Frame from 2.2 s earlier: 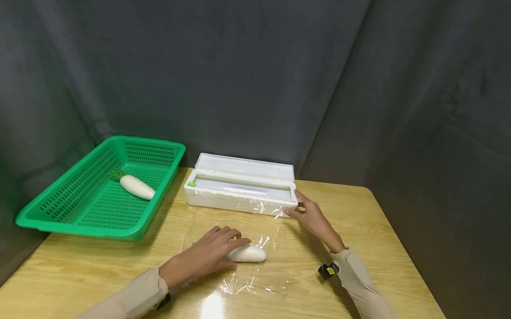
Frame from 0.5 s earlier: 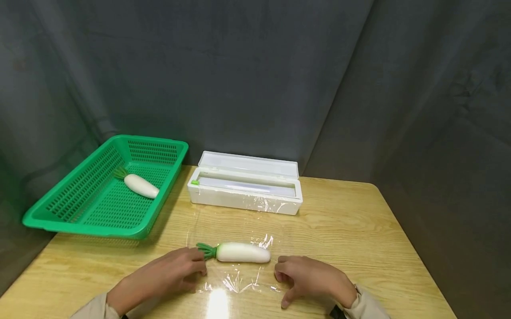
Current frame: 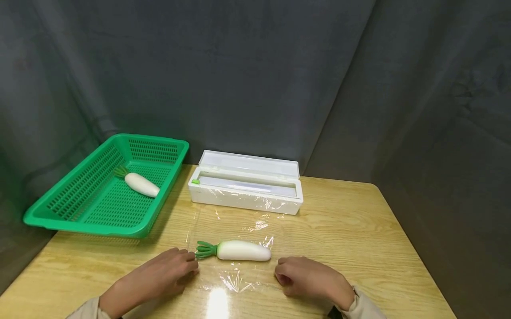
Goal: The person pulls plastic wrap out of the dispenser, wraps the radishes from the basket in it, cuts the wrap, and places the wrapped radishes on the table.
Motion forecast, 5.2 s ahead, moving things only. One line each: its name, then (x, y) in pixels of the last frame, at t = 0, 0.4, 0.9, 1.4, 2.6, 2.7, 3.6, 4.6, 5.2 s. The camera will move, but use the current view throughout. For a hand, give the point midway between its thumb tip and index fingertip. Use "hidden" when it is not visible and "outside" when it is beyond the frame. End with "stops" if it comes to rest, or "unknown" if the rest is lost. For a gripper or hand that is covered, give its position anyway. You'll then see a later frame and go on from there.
white radish with green leaves: (239, 251) (239, 251) (239, 251) (239, 251) (239, 251) (239, 251) (238, 247) (240, 241) (240, 238)
clear plastic wrap sheet: (240, 237) (240, 236) (240, 233) (241, 232) (239, 233) (239, 233) (240, 230) (241, 226) (241, 225)
left hand: (189, 284) (185, 276) (187, 260) (187, 247) (185, 237) (185, 235) (224, 258) (229, 244) (231, 239)
right hand: (291, 293) (292, 289) (296, 277) (296, 261) (288, 249) (288, 247) (259, 256) (259, 247) (258, 242)

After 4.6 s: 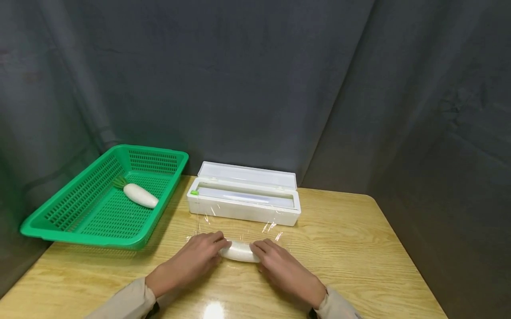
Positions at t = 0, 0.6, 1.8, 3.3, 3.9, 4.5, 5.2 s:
white radish with green leaves: (237, 252) (238, 248) (239, 243) (240, 235) (240, 233) stops
clear plastic wrap sheet: (239, 237) (239, 235) (240, 232) (242, 228) (243, 225) stops
left hand: (226, 255) (229, 250) (230, 247) (233, 235) (235, 233) (234, 228) (233, 229)
right hand: (257, 258) (256, 253) (254, 248) (257, 241) (257, 242) (257, 239) (248, 234)

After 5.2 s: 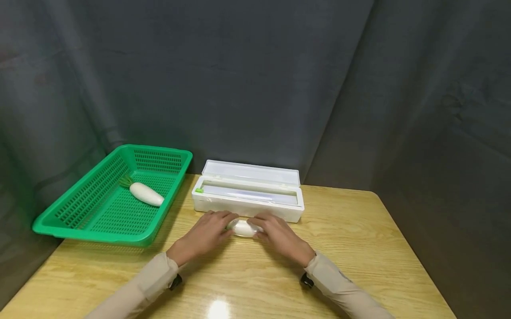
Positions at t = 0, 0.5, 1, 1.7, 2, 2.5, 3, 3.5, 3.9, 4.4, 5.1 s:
small green slide cutter: (200, 191) (200, 191) (200, 191) (200, 191) (200, 191) (200, 191) (200, 191) (198, 191) (199, 192) (204, 192) (240, 197)
left hand: (238, 226) (212, 193) (202, 192) (200, 192) stops
right hand: (252, 231) (252, 229) (252, 229) (236, 212) (224, 200) (212, 192) (202, 190) (199, 192) (198, 193) (209, 196) (242, 201)

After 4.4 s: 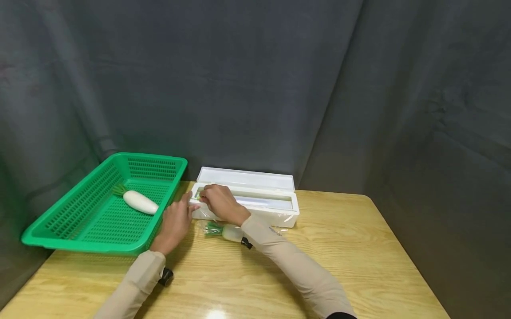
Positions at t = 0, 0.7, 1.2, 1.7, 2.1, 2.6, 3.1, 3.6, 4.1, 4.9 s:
small green slide cutter: (200, 198) (236, 203) (254, 205) (269, 207) (278, 208) (287, 209) (290, 210) stops
right hand: (205, 202) (238, 206) (257, 210) (273, 209) (282, 210) (292, 211) (295, 213) (299, 213) (254, 241) (245, 238)

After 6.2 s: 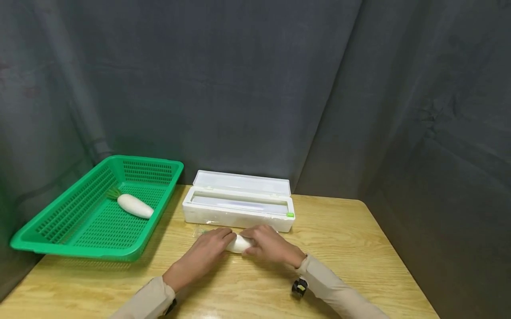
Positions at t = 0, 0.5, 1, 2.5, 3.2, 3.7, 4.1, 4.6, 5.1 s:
white radish with green leaves: (236, 243) (239, 245) (239, 253) (239, 254) (240, 250) (241, 247) stops
clear plastic wrap sheet: (238, 238) (240, 241) (240, 250) (242, 253) (243, 250) (244, 247) stops
left hand: (232, 249) (235, 248) (236, 255) (238, 259) (239, 255) (238, 248) (242, 247) (241, 251) (241, 247)
right hand: (242, 249) (243, 250) (243, 257) (247, 262) (252, 255) (254, 251) stops

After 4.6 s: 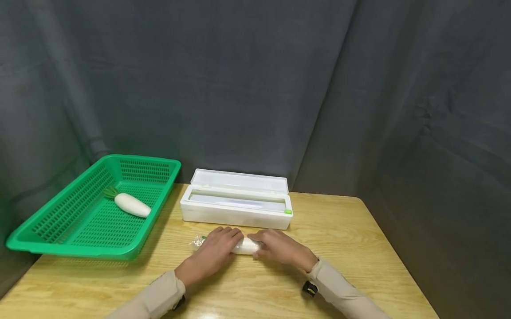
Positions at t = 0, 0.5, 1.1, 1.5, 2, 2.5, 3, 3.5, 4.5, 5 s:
clear plastic wrap sheet: (244, 245) (241, 243) (243, 241) (242, 238) (241, 240) (240, 242) (237, 240) stops
left hand: (239, 249) (239, 244) (238, 246) (235, 240) (234, 245) (234, 246) (227, 244) (223, 239) (212, 239) (208, 239)
right hand: (252, 249) (253, 247) (273, 250) (268, 240) (273, 241) (262, 240) (254, 246) stops

